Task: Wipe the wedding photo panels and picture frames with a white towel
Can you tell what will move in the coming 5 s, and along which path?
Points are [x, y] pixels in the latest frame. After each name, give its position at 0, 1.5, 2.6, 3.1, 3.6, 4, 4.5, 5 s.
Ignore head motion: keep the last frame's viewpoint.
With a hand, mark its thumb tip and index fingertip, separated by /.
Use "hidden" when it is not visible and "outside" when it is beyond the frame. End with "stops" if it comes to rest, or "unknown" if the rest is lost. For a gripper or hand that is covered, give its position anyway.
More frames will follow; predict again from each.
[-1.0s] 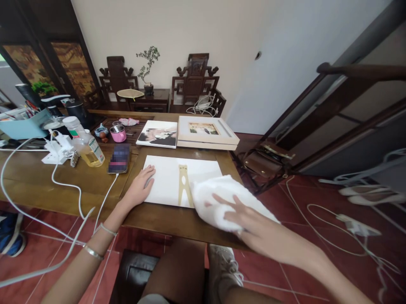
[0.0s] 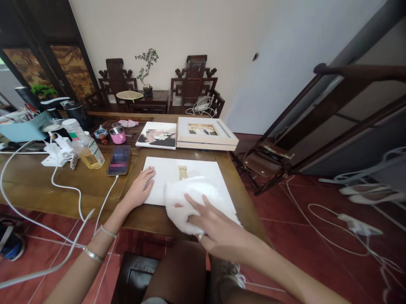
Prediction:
white towel: [198, 203] [177, 186] [187, 170] [174, 159] [221, 184] [214, 174] [223, 193] [215, 163]
right hand: [205, 234]/[183, 226] [173, 208]/[162, 205] [188, 183]/[180, 183] [170, 163]/[164, 164] [224, 202]/[212, 198] [216, 189]/[204, 183] [228, 215]/[211, 212] [214, 174]/[204, 172]

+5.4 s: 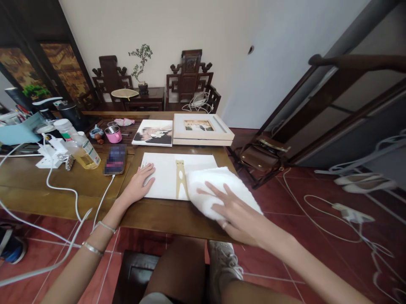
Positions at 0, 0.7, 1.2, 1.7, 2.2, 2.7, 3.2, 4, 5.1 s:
white towel: [219, 193] [210, 167] [206, 172] [191, 197] [182, 167] [183, 165] [169, 189] [168, 156] [206, 158]
left hand: [155, 179]/[158, 170] [155, 179]/[157, 169] [155, 179]/[158, 169] [153, 176]/[156, 165] [152, 176]/[156, 167] [151, 177]/[156, 167] [146, 169]/[151, 162] [151, 175]/[156, 169] [151, 176]/[156, 169]
right hand: [225, 218]/[211, 217] [210, 183]/[200, 180] [203, 180]/[194, 179] [192, 224]/[178, 219] [175, 186]/[166, 180] [178, 181]/[170, 176] [165, 214]/[156, 211] [163, 164]/[157, 162] [203, 169]/[196, 169]

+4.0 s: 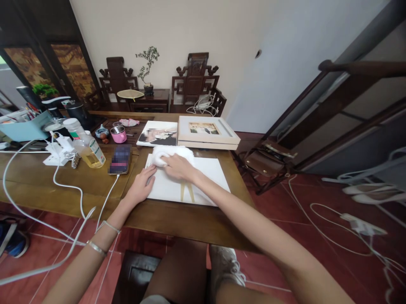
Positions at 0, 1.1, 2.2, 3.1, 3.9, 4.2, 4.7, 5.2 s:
white towel: [173, 157] [211, 161] [219, 182] hidden [196, 173] [200, 196] [191, 174] [187, 165]
right hand: [167, 165]/[161, 163] [208, 172]/[200, 172] [215, 200]/[205, 199] unknown

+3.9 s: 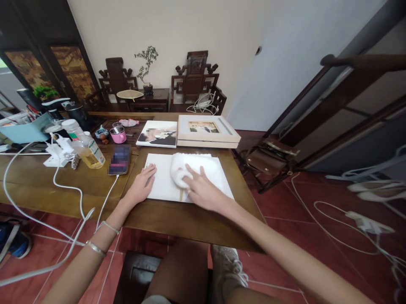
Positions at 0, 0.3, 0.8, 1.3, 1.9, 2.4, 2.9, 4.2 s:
white towel: [195, 172] [200, 196] [190, 174] [186, 165] [177, 182] [168, 170] [180, 159] [221, 182]
left hand: [155, 177]/[160, 170] [155, 177]/[160, 170] [155, 177]/[160, 170] [153, 177]/[160, 170] [153, 177]/[160, 170] [145, 168]/[149, 161] [154, 177]/[157, 166] [154, 179]/[159, 172]
right hand: [190, 190]/[181, 186] [205, 220]/[190, 219] [186, 187]/[178, 184] [179, 178]/[173, 175] [175, 201]/[171, 204] [159, 189]/[154, 182] [171, 168]/[168, 170] [217, 200]/[213, 199]

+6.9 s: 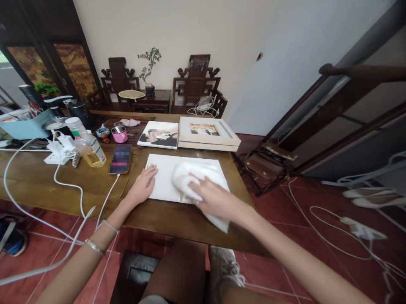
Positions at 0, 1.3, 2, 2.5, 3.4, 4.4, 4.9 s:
white towel: [200, 186] [188, 174] [187, 161] [186, 184] [188, 172] [218, 190] [214, 161]
right hand: [199, 200]/[186, 193] [188, 196]/[175, 190] [179, 176]/[171, 169] [188, 210]/[175, 204] [183, 190]/[175, 184] [218, 213]/[203, 208] [209, 173]/[201, 168]

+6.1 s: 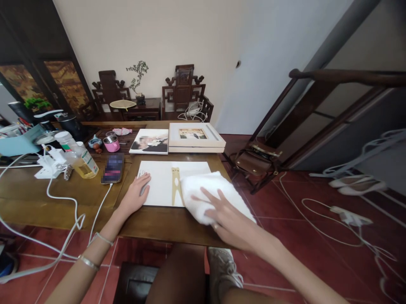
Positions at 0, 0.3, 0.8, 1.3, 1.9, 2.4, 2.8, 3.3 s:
white towel: [214, 197] [210, 189] [204, 176] [207, 179] [215, 200] [199, 164] [215, 198] [191, 166]
right hand: [219, 222]/[206, 224] [214, 209]/[202, 210] [203, 194]/[194, 192] [208, 197]/[198, 197] [222, 225]/[205, 223] [196, 173]/[189, 174] [223, 222]/[207, 222] [182, 178]/[175, 173]

